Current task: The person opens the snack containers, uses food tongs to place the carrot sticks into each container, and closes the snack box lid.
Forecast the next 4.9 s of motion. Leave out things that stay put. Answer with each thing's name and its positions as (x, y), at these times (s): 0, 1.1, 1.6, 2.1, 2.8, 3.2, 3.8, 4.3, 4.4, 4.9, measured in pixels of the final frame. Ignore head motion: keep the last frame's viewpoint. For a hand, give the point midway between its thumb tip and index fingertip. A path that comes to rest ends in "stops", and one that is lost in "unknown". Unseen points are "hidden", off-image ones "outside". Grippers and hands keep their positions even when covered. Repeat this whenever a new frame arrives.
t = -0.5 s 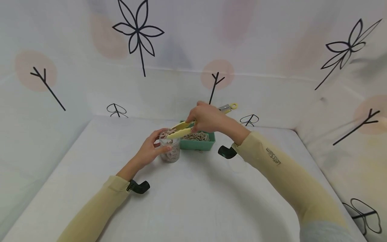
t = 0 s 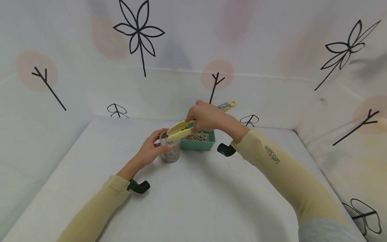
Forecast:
yellow food tongs: (189, 126) (211, 130) (202, 132) (202, 134) (207, 132) (210, 127) (211, 120) (205, 115) (201, 117) (187, 130)
right hand: (193, 129) (216, 131) (207, 134) (205, 136) (211, 133) (215, 129) (216, 121) (210, 117) (206, 119) (192, 132)

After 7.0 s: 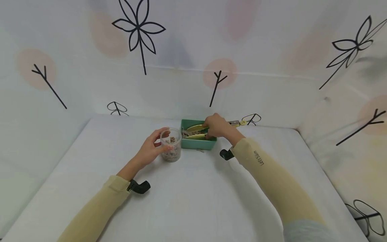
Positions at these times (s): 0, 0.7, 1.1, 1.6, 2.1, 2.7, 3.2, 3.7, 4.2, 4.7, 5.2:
yellow food tongs: (204, 130) (203, 130) (207, 126) (211, 125) (211, 117) (190, 125) (188, 126) (186, 126) (213, 122) (213, 130) (209, 130)
right hand: (210, 133) (206, 131) (211, 128) (215, 126) (216, 118) (196, 127) (193, 128) (193, 128) (218, 125) (218, 132) (214, 131)

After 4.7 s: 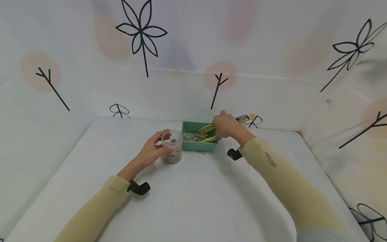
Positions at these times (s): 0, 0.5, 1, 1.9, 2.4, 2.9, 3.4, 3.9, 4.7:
yellow food tongs: (215, 132) (210, 132) (204, 132) (213, 125) (208, 118) (189, 127) (187, 128) (212, 122) (213, 130)
right hand: (220, 134) (216, 133) (209, 134) (217, 127) (213, 120) (195, 130) (195, 130) (217, 125) (221, 132)

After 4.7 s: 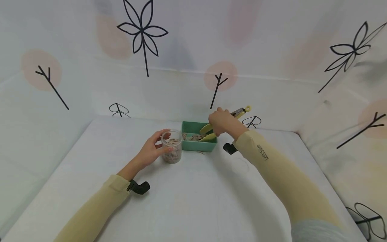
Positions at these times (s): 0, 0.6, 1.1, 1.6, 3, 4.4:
yellow food tongs: (212, 130) (207, 131) (210, 129) (212, 121) (212, 126) (212, 131)
right hand: (221, 132) (214, 132) (214, 130) (215, 122) (216, 128) (218, 132)

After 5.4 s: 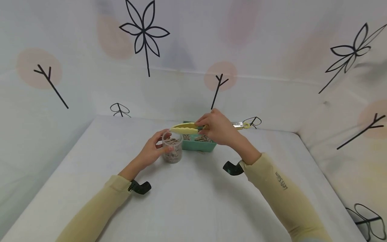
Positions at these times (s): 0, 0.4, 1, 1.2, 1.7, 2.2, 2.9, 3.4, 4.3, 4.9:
yellow food tongs: (197, 128) (197, 133) (235, 137) (250, 140) (269, 150) (267, 153) (275, 160) stops
clear round plastic lid: (240, 167) (240, 167) (240, 167) (240, 167) (240, 167) (240, 167) (240, 167) (239, 166) (237, 163) (227, 157)
right hand: (202, 131) (202, 136) (240, 138) (254, 141) (274, 152) (272, 156) (273, 149) (245, 165) (243, 161) (231, 158)

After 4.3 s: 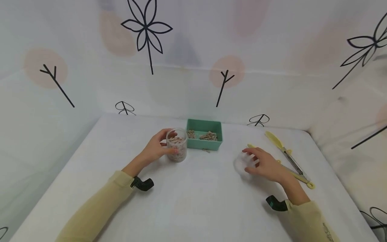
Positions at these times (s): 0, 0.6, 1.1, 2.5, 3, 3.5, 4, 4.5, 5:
clear plastic snack jar: (177, 146) (176, 145) (185, 152) (190, 160) (192, 160) (192, 159) (191, 159) (192, 156) (192, 155)
clear round plastic lid: (243, 163) (233, 157) (212, 158) (202, 159) (204, 159) (203, 158) (202, 158) (202, 155) (202, 154)
left hand: (182, 141) (185, 142) (197, 154) (204, 159) (206, 161) (205, 159) stops
right hand: (250, 161) (237, 157) (217, 157) (207, 158) (207, 156) (208, 159) (207, 157) (207, 153) (206, 151)

